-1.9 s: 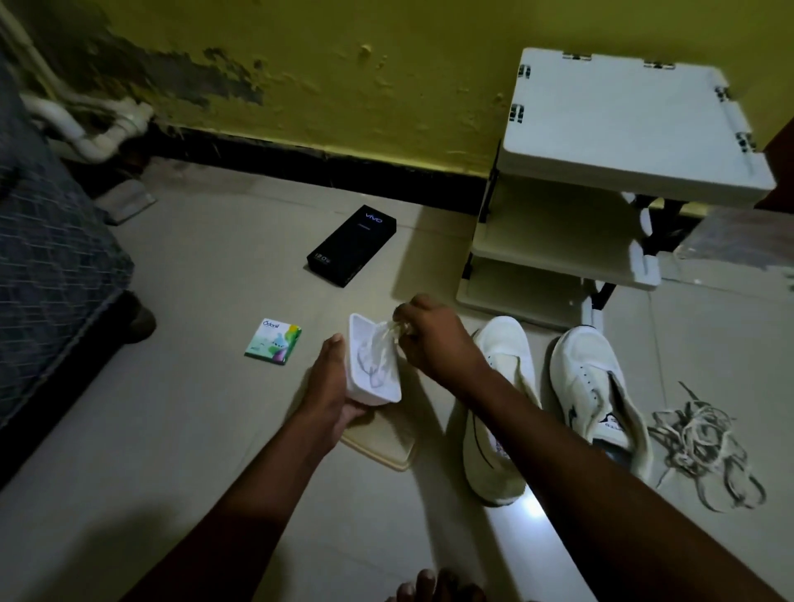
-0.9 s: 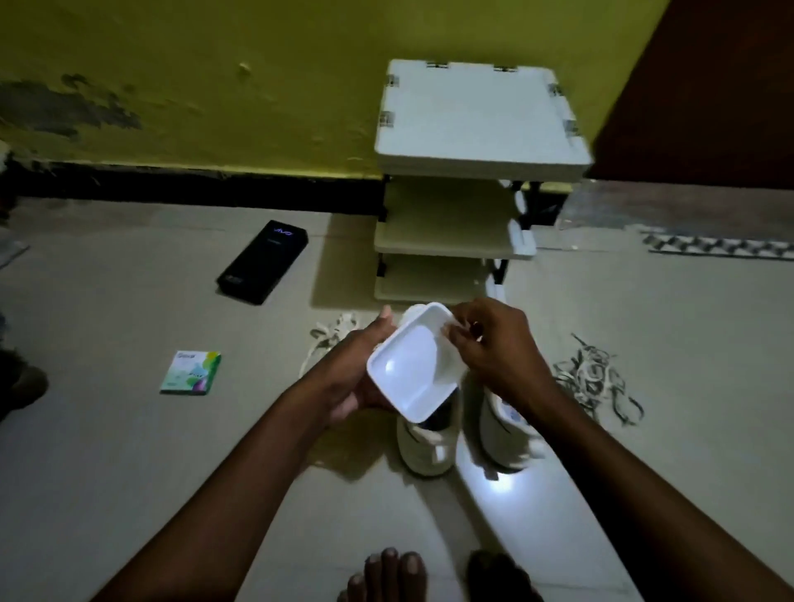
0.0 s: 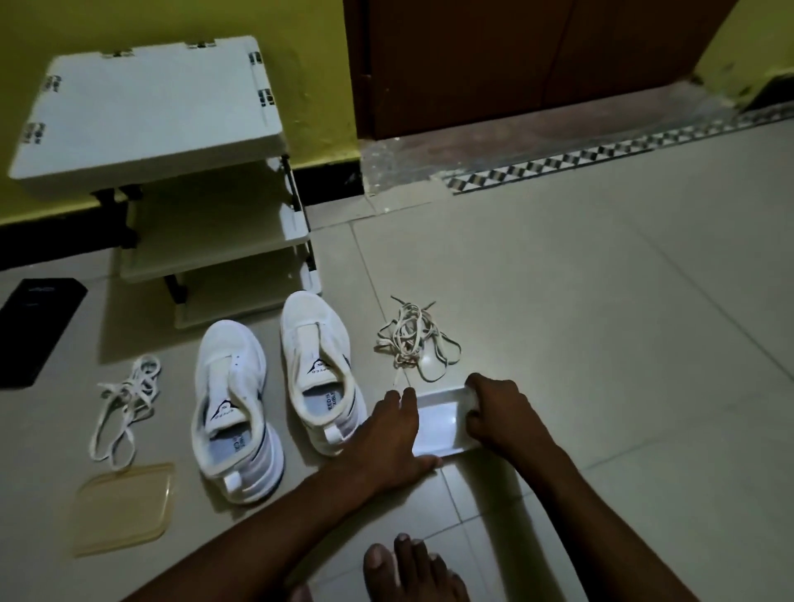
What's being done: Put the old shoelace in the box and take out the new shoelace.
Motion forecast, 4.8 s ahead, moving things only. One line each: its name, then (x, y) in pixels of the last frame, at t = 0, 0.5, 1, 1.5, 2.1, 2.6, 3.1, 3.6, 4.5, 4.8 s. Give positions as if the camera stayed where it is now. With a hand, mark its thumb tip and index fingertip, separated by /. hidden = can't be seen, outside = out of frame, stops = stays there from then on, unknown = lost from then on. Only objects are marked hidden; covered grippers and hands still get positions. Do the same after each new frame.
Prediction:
white plastic container: (440, 422) (452, 410) (452, 410) (452, 410) (452, 410) (451, 406) (449, 400) (447, 403) (431, 389) (445, 385)
tangled bunch of old greyish laces: (413, 338) (416, 331) (431, 331) (446, 386) (456, 412) (443, 407) (453, 399) (451, 404) (434, 387) (432, 388)
left hand: (442, 457)/(411, 387) (410, 349)/(402, 314) (424, 336)/(418, 332) (437, 395)/(442, 370) (440, 412)/(446, 395) (417, 415)/(427, 406) (434, 404)/(440, 405) (424, 413)/(432, 404) (421, 390)/(424, 385) (338, 377)/(340, 367)
right hand: (474, 419)/(470, 399) (424, 363)/(426, 313) (445, 329)/(443, 323) (469, 411)/(473, 418) (442, 364)/(445, 366) (465, 430)/(457, 432) (477, 421)/(467, 411) (471, 413)/(467, 412) (457, 389)/(445, 385) (364, 372)/(368, 364)

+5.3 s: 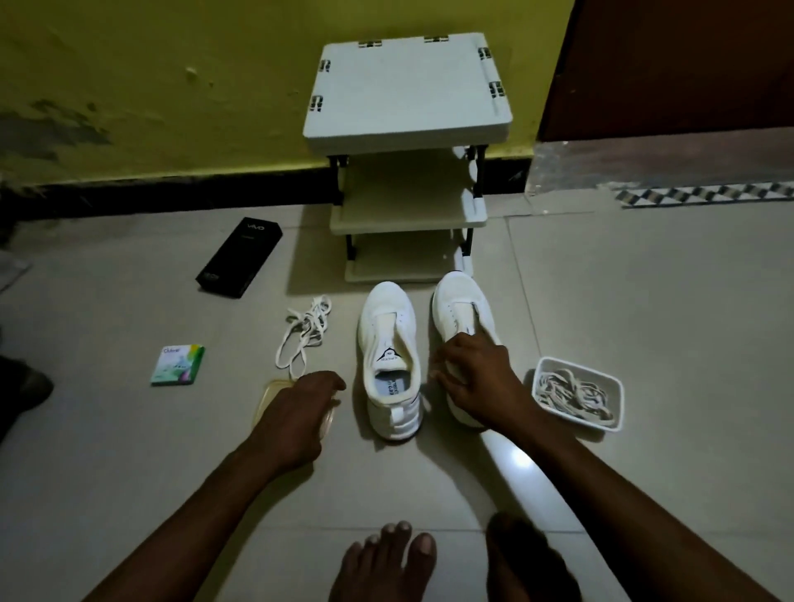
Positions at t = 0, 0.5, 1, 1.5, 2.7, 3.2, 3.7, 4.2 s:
white plastic container: (578, 395) (578, 395) (578, 395) (578, 395) (575, 400) (551, 350) (458, 218) (437, 187)
translucent yellowish lid: (275, 403) (299, 424) (393, 334) (587, 386) (582, 394) (557, 344) (458, 210) (437, 176)
tangled bunch of old greyish laces: (576, 396) (576, 396) (576, 396) (576, 396) (582, 395) (557, 345) (457, 214) (437, 181)
left hand: (313, 440)/(339, 388) (310, 450)/(328, 383) (380, 339)/(377, 288) (567, 413)/(565, 351) (547, 417)/(562, 371) (515, 341)/(534, 306) (443, 254)/(438, 216) (424, 214)/(418, 205)
right hand: (434, 372)/(433, 363) (435, 372)/(430, 361) (394, 395)/(397, 302) (597, 431)/(588, 350) (586, 409)/(592, 365) (589, 356)/(592, 357) (486, 234)/(489, 239) (455, 207)/(457, 201)

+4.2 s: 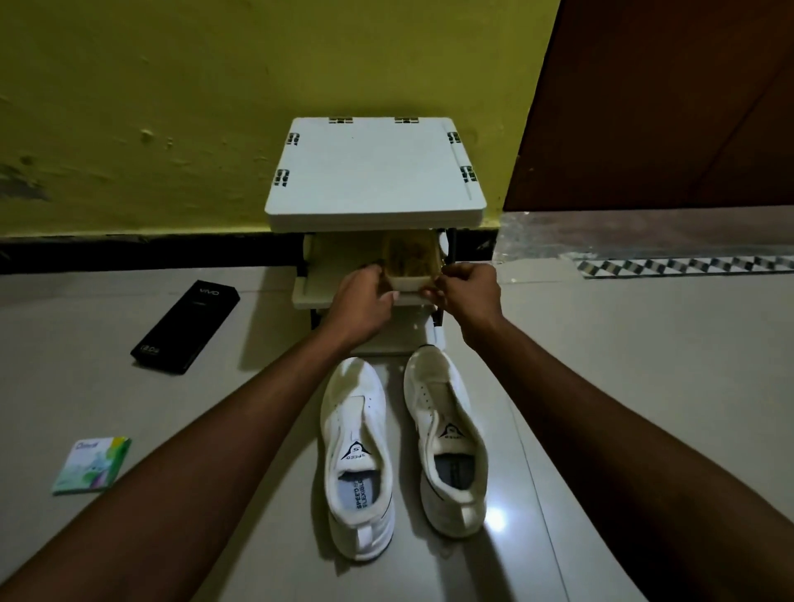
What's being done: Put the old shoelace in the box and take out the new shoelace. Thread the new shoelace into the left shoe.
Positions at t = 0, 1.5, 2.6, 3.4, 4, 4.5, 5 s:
long white shoelace: hidden (245, 430) (219, 335) (218, 410) (239, 377) (236, 382) (249, 461)
left hand: (397, 290)/(390, 280) (229, 445)/(229, 452) (132, 383)/(134, 376) (194, 398)/(196, 392) (165, 376)/(164, 371) (163, 382)/(165, 376) (183, 397)/(185, 386)
right hand: (429, 284)/(431, 277) (295, 430)/(292, 420) (283, 296)/(274, 313) (210, 417)/(220, 409) (307, 409)/(316, 414) (278, 428)/(287, 396) (245, 432)/(251, 398)

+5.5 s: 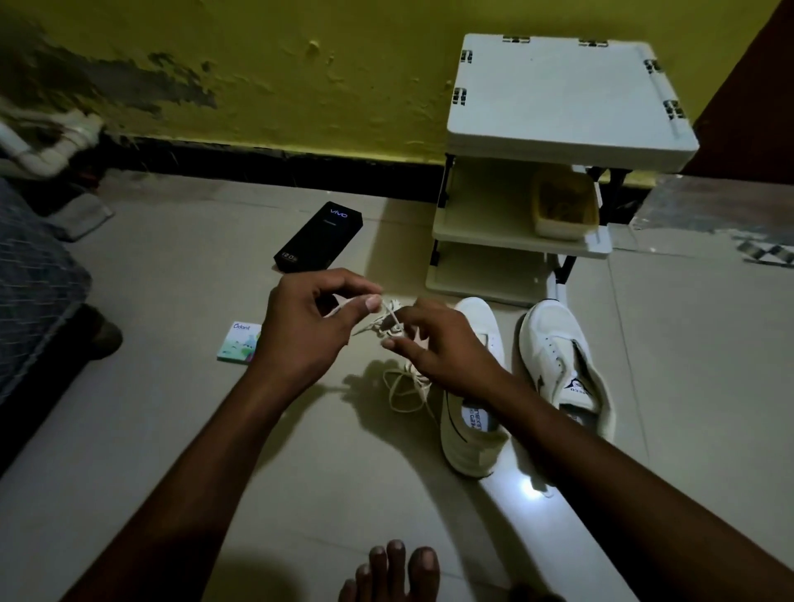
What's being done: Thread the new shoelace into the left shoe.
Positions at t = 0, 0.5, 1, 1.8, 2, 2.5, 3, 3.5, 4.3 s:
long white shoelace: (397, 335) (415, 379) (377, 414) (385, 367) (398, 357) (402, 411) (431, 418) (384, 400) (383, 398)
white left sneaker: (473, 397) (473, 397) (473, 397) (473, 397) (473, 397) (483, 395) (495, 385) (498, 386) (491, 384)
left hand: (373, 297)/(378, 292) (401, 369)/(413, 362) (352, 406)/(367, 384) (386, 321)/(381, 310) (399, 315)/(372, 294) (430, 328)/(434, 327) (477, 343)/(483, 345) (478, 348)/(485, 352) (484, 340)/(491, 341)
right hand: (385, 342)/(388, 332) (450, 350)/(438, 350) (425, 388)/(405, 377) (393, 379)/(412, 391) (405, 366)/(416, 388) (476, 366)/(481, 341) (499, 346)/(497, 345) (507, 346)/(499, 336) (501, 350)/(504, 332)

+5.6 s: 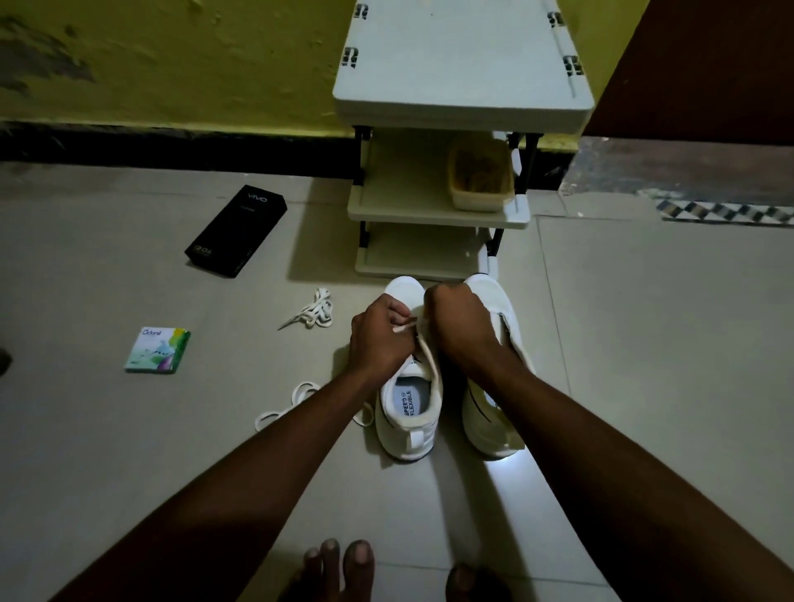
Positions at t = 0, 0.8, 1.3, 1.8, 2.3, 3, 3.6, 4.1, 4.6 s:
long white shoelace: (308, 395) (411, 324) (423, 322) (441, 312) (446, 313) (379, 304) (440, 305) (535, 338) (534, 338)
left hand: (412, 331)/(408, 319) (410, 331)/(406, 320) (407, 332)/(405, 320) (410, 331)/(405, 322) (409, 324)/(402, 316) (272, 344)/(279, 351) (391, 297)/(388, 278) (388, 331)/(384, 337) (381, 332)/(380, 340)
right hand: (443, 312)/(441, 319) (539, 251)/(534, 239) (561, 219)/(546, 227) (514, 288)/(528, 275) (520, 336)/(505, 298) (488, 256)/(488, 251) (447, 260)/(439, 275) (409, 315)/(406, 324) (405, 325)/(409, 325)

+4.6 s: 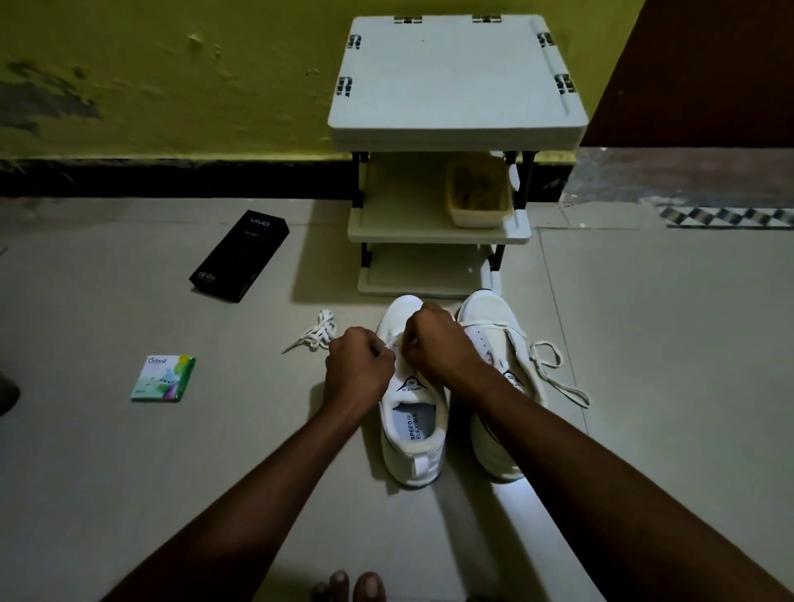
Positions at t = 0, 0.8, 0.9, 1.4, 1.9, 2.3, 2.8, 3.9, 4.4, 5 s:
left hand: (385, 353)/(384, 362) (381, 347)/(383, 339) (382, 346)/(384, 339) (379, 346)/(383, 336) (381, 347)/(388, 337) (386, 350)/(390, 340) (378, 340)/(394, 347) (380, 348)/(396, 346) (388, 332)/(386, 339) (362, 330)/(367, 323)
right hand: (409, 345)/(413, 344) (408, 346)/(408, 344) (409, 345)/(407, 344) (409, 346)/(408, 348) (402, 345)/(407, 340) (404, 346)/(401, 351) (406, 350)/(399, 354) (405, 343)/(399, 344) (405, 344)/(404, 336) (404, 381)/(415, 369)

